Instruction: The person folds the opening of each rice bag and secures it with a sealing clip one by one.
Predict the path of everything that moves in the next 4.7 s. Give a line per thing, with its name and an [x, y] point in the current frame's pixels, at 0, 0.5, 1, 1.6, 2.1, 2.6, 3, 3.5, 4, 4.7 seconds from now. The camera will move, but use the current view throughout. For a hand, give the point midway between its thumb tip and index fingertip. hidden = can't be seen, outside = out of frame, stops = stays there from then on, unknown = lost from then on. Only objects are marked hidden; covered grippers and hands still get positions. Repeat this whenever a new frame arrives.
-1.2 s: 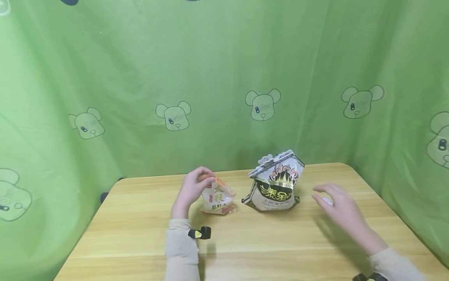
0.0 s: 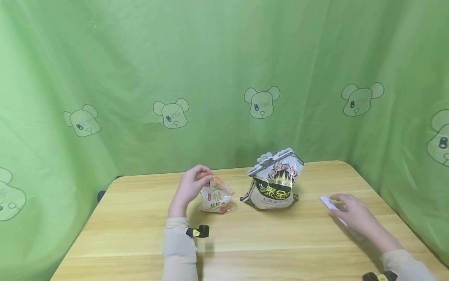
purple sealing clip: [338, 213] [338, 213] [344, 217] [345, 217] [345, 218] [349, 216] [351, 211] [352, 206] [350, 202] [344, 195]
right hand: [338, 202] [343, 205] [349, 208] [349, 208] [350, 206] [354, 205] [355, 200] [353, 195] [350, 192] [344, 188]

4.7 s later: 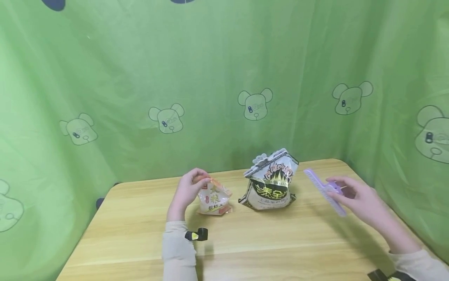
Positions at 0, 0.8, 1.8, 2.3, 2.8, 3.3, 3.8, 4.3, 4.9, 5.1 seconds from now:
purple sealing clip: [327, 191] [300, 189] [258, 188] [248, 189] [241, 194] [241, 196] [239, 197] [235, 199] stops
left hand: [220, 177] [221, 177] [220, 177] [219, 178] [217, 179] [216, 180] [216, 180] [215, 180] stops
right hand: [338, 186] [310, 183] [270, 186] [259, 188] [253, 194] [252, 195] [249, 197] [247, 199] [244, 202] [243, 201]

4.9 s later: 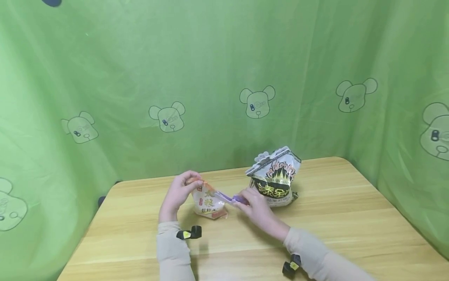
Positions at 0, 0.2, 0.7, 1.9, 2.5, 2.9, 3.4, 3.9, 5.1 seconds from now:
purple sealing clip: [234, 201] [233, 200] [232, 202] [228, 201] [228, 201] [224, 196] [222, 195] stops
right hand: [245, 201] [245, 200] [246, 203] [243, 202] [244, 201] [241, 197] [239, 196] stops

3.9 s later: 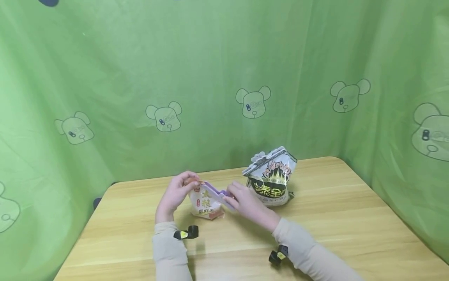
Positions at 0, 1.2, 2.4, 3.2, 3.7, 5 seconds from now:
purple sealing clip: [220, 196] [219, 193] [219, 191] [215, 188] [213, 187] hidden
left hand: [210, 180] [211, 180] [200, 175] stops
right hand: [235, 196] [235, 194] [233, 190] [229, 188] [228, 187] unknown

